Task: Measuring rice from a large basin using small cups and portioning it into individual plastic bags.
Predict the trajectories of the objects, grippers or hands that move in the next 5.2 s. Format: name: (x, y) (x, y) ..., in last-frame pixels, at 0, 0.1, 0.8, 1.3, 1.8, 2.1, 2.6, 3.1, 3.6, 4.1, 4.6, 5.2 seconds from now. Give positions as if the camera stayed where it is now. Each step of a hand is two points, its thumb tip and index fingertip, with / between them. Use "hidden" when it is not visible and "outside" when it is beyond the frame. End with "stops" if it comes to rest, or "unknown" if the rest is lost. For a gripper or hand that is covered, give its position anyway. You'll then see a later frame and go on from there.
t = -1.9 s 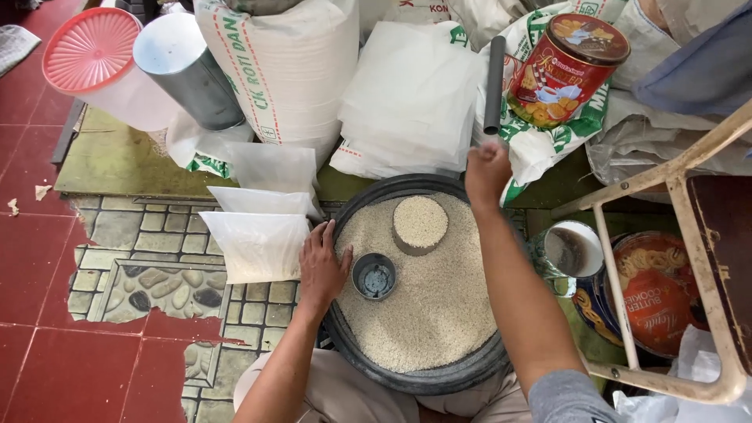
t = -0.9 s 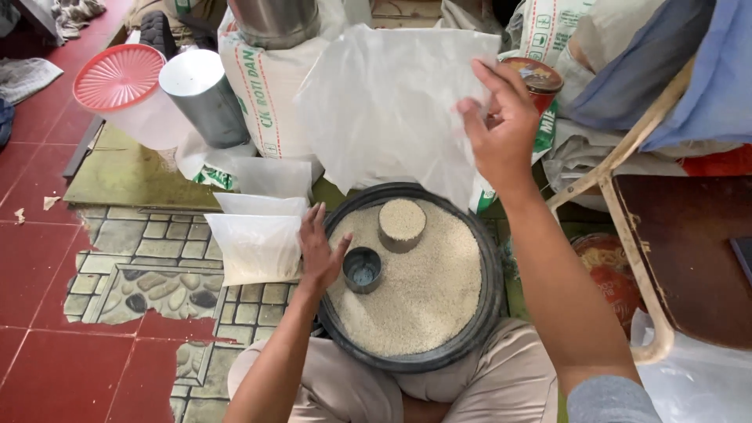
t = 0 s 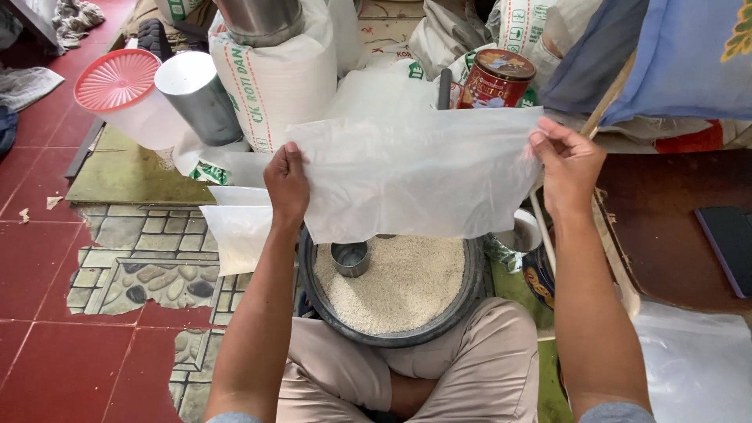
translucent plastic bag: (414, 172) (417, 175) (406, 192) (401, 184) (395, 188) (397, 189) (370, 198) (373, 191) (401, 186) (396, 195) (397, 194) (389, 189)
left hand: (290, 141)/(306, 164) (301, 147)/(310, 166) (284, 149)/(285, 157) (279, 157)/(277, 163) (259, 135)/(257, 137) (273, 135)/(278, 158) (255, 136)/(252, 149) (291, 193)/(300, 219) (264, 197)/(277, 211) (347, 187)/(342, 178) (405, 186)/(399, 159) (400, 183)/(392, 181)
right hand: (532, 136)/(545, 118) (534, 137)/(551, 116) (518, 149)/(516, 155) (518, 145)/(516, 154) (516, 131)/(513, 146) (517, 135)/(515, 147) (468, 178)/(470, 191) (448, 198)/(453, 200) (486, 175)/(480, 184) (444, 166)/(437, 177) (427, 166)/(406, 169) (387, 208)/(403, 179)

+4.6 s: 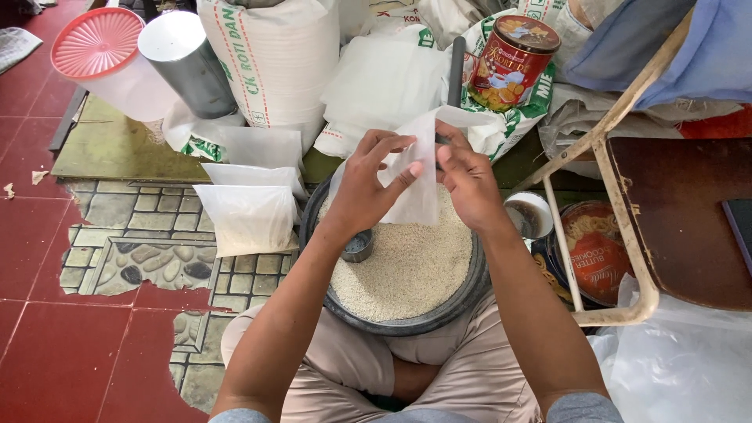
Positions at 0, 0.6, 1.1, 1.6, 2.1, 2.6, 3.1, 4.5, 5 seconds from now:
translucent plastic bag: (409, 176) (400, 170) (395, 188) (390, 196) (387, 206) (383, 215) (374, 222) (370, 227) (374, 231)
left hand: (421, 170)/(415, 140) (416, 167)/(406, 164) (411, 176)/(413, 171) (395, 164)/(397, 167) (402, 181)/(396, 175) (398, 186)/(396, 180) (397, 195)/(392, 180) (387, 186)/(390, 183) (389, 194)/(395, 194)
right hand: (445, 147)/(421, 150) (400, 193)/(418, 161) (422, 161)/(426, 155) (427, 156)/(425, 161) (414, 164)/(414, 172) (413, 161)/(411, 170) (409, 169)/(401, 152) (389, 209)/(398, 178) (391, 204)/(407, 193)

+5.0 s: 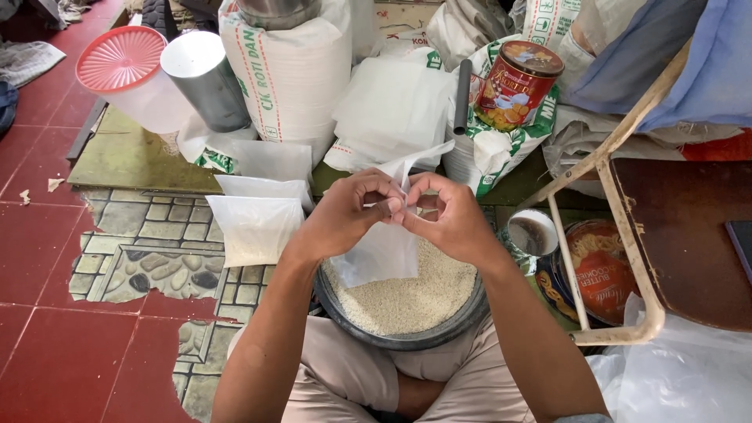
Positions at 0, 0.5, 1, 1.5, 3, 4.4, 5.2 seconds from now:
translucent plastic bag: (381, 241) (384, 226) (362, 233) (385, 238) (410, 132) (410, 143) (426, 131)
left hand: (396, 205)/(401, 206) (378, 182)/(380, 186) (359, 181)/(381, 192) (362, 195)/(356, 202) (369, 187)/(371, 188) (375, 226)/(375, 183) (416, 221)/(402, 183)
right hand: (398, 215)/(413, 204) (422, 199)/(437, 199) (411, 194)/(400, 165) (424, 223)/(429, 228) (436, 191)/(433, 187) (417, 231)/(433, 185) (409, 223)/(429, 187)

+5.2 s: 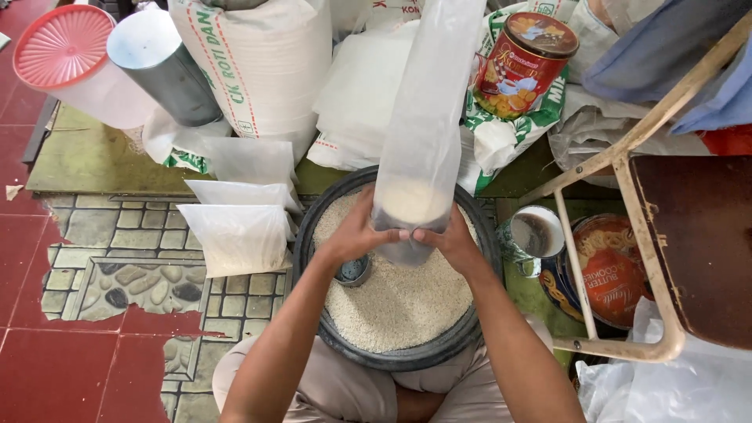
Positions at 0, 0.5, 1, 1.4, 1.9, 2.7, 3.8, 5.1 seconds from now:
translucent plastic bag: (423, 129) (418, 190) (384, 230) (385, 230) (373, 230) (388, 236) (393, 237) (439, 261)
large metal measuring cup: (410, 220) (426, 282) (420, 275) (421, 256) (406, 245) (419, 248) (481, 254) (561, 247)
left hand: (413, 240)/(396, 191) (424, 272)/(416, 271) (377, 252)/(424, 266) (361, 236)/(431, 243) (360, 234)/(433, 244) (377, 245)/(444, 251) (358, 236)/(420, 233) (362, 308)/(378, 259)
right hand: (405, 236)/(427, 190) (432, 265)/(434, 257) (414, 298)/(434, 242) (413, 258)/(432, 211) (406, 304)/(402, 213) (413, 294)/(432, 208) (475, 310)/(545, 210) (535, 254)/(570, 231)

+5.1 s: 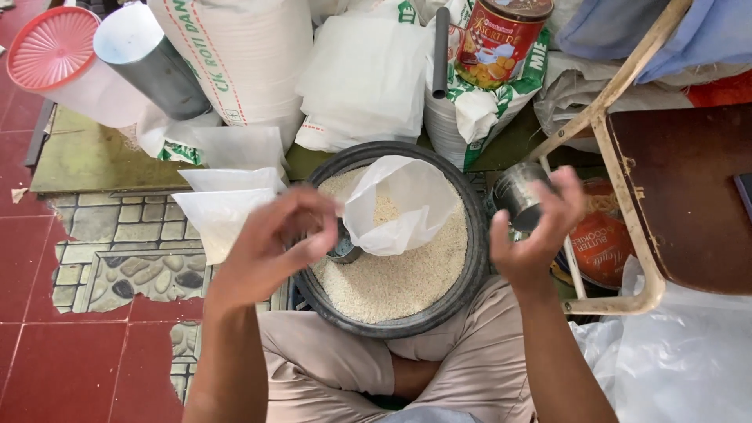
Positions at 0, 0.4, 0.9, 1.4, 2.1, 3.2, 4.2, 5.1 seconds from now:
translucent plastic bag: (397, 206) (390, 203) (388, 206) (383, 158) (406, 171) (407, 181) (405, 189) (396, 213)
left hand: (324, 248)/(344, 210) (358, 154)/(363, 137) (318, 173)/(322, 169) (261, 76)/(253, 59) (330, 96)/(320, 88) (354, 172)/(365, 179) (356, 176)/(356, 185) (357, 185)/(358, 184)
right hand: (502, 208)/(530, 181) (430, 227)/(414, 208) (455, 193)/(447, 186) (451, 147)/(464, 148) (480, 144)/(487, 136) (447, 207)/(449, 200) (462, 187)/(448, 193) (443, 205)/(448, 211)

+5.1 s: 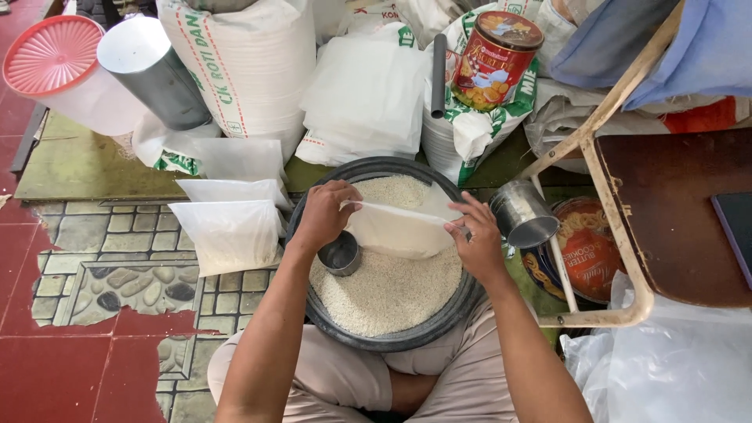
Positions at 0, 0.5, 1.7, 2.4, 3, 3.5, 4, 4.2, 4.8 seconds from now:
translucent plastic bag: (399, 229) (388, 200) (391, 197) (392, 202) (327, 199) (197, 264) (229, 277) (237, 265) (231, 259)
left hand: (360, 201)/(361, 200) (341, 184)/(340, 187) (327, 176)/(334, 180) (328, 163)/(335, 166) (253, 169)/(260, 177) (115, 248)/(132, 250) (175, 251)/(182, 251) (186, 238)/(193, 239) (180, 230)/(178, 229)
right hand: (444, 222)/(449, 227) (425, 179)/(433, 184) (420, 156)/(427, 174) (461, 165)/(450, 188) (406, 167)/(394, 179) (255, 245)/(252, 255) (272, 256)/(283, 259) (284, 239)/(289, 239) (267, 237)/(269, 219)

